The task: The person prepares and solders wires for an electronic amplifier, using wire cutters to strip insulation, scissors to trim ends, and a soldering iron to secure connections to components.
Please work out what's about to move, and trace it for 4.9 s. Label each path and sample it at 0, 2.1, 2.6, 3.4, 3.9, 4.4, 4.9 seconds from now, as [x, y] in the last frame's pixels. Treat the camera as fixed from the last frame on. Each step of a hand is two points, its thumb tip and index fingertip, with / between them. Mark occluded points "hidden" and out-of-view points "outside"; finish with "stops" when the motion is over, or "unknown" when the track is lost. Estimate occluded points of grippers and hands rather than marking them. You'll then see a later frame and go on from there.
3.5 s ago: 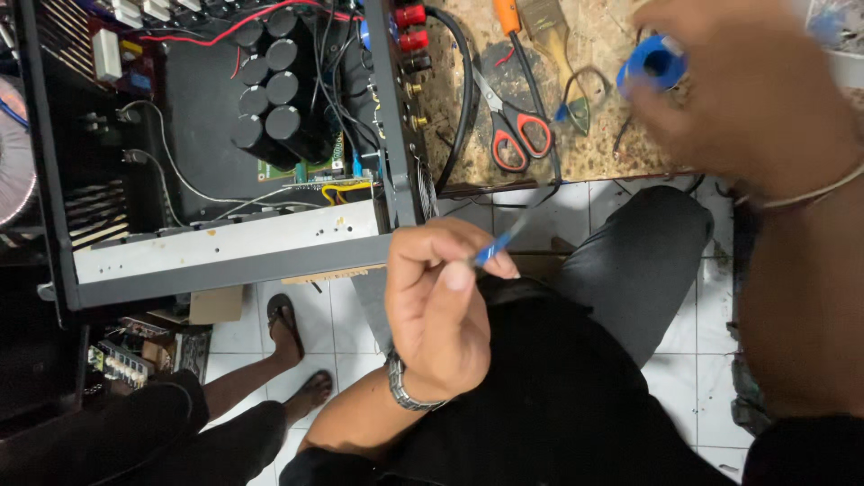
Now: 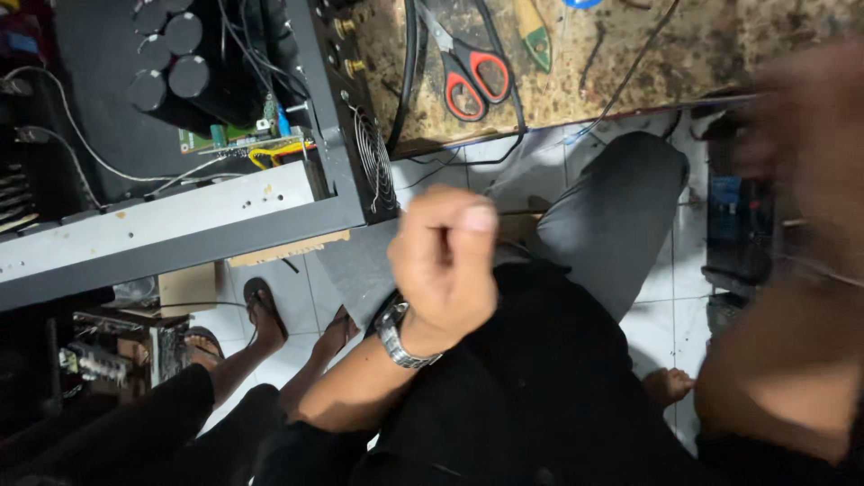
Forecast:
orange-handled soldering iron: hidden hidden hidden [807, 163] outside [858, 184] hidden
length of silver solder wire: [529, 162] [486, 239] [541, 282] [617, 193] [639, 186] [655, 195] [596, 161]
short black wire with blue connector: hidden [640, 2] [640, 2] [640, 2] [640, 2] [640, 2] [645, 23]
left hand: [474, 214]/[478, 213] [477, 245]/[482, 249] [528, 276]/[531, 271] [593, 213]/[587, 199] [584, 368]/[543, 313] [654, 196]/[641, 207] [632, 59]/[643, 55]

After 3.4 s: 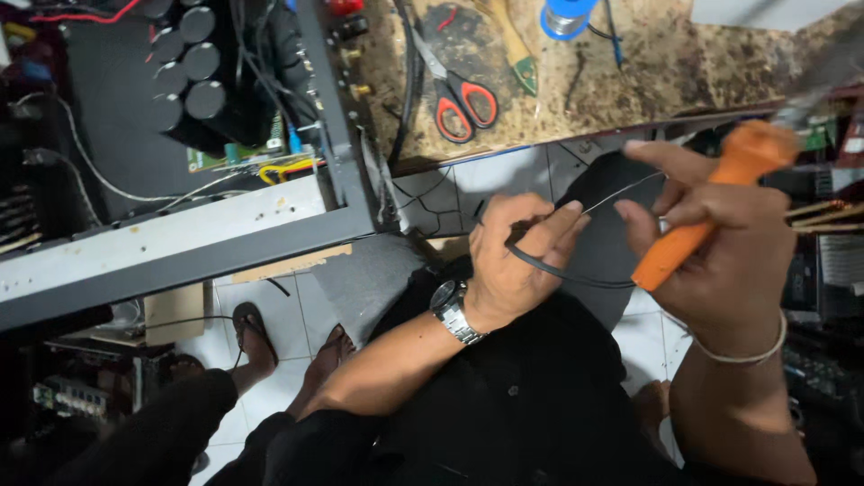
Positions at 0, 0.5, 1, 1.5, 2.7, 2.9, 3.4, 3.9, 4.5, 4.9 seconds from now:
orange-handled soldering iron: [749, 153] [764, 173] [747, 190] hidden [755, 175] [744, 169] [732, 163] [724, 164] stops
length of silver solder wire: [601, 201] [620, 196] [634, 202] [580, 174] [586, 159] stops
left hand: [579, 221]/[573, 207] [579, 364]/[538, 316] [634, 202]/[623, 212] [607, 82]/[617, 79] [587, 87]/[584, 85] [583, 81]/[591, 79] [575, 88]/[585, 81] [576, 90]/[581, 84] [582, 87]/[578, 86] [586, 84]/[582, 85]
right hand: [618, 202]/[682, 243] [668, 205]/[694, 242] [662, 207]/[679, 236] outside/[825, 271] [799, 205]/[778, 180] [791, 191]/[769, 178] [773, 180]/[758, 169] [753, 188]/[756, 169] stops

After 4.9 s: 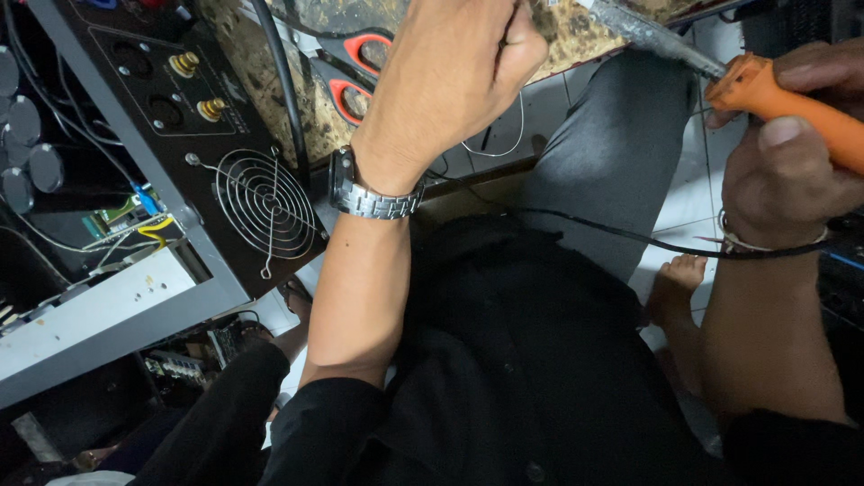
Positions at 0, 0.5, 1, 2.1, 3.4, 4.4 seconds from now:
orange-handled soldering iron: [743, 84] [745, 83] [748, 81] [758, 73] [768, 68] [781, 54]
left hand: [504, 27]/[495, 33] [512, 24]/[498, 32] [514, 30]/[497, 43] [510, 29]/[489, 43] [516, 36]/[496, 51] [519, 26]/[506, 45]
right hand: [779, 124]/[790, 82] [777, 126]/[789, 81] [779, 124]/[789, 79] [793, 120]/[798, 67] [824, 105]/[812, 57] [815, 100]/[809, 49]

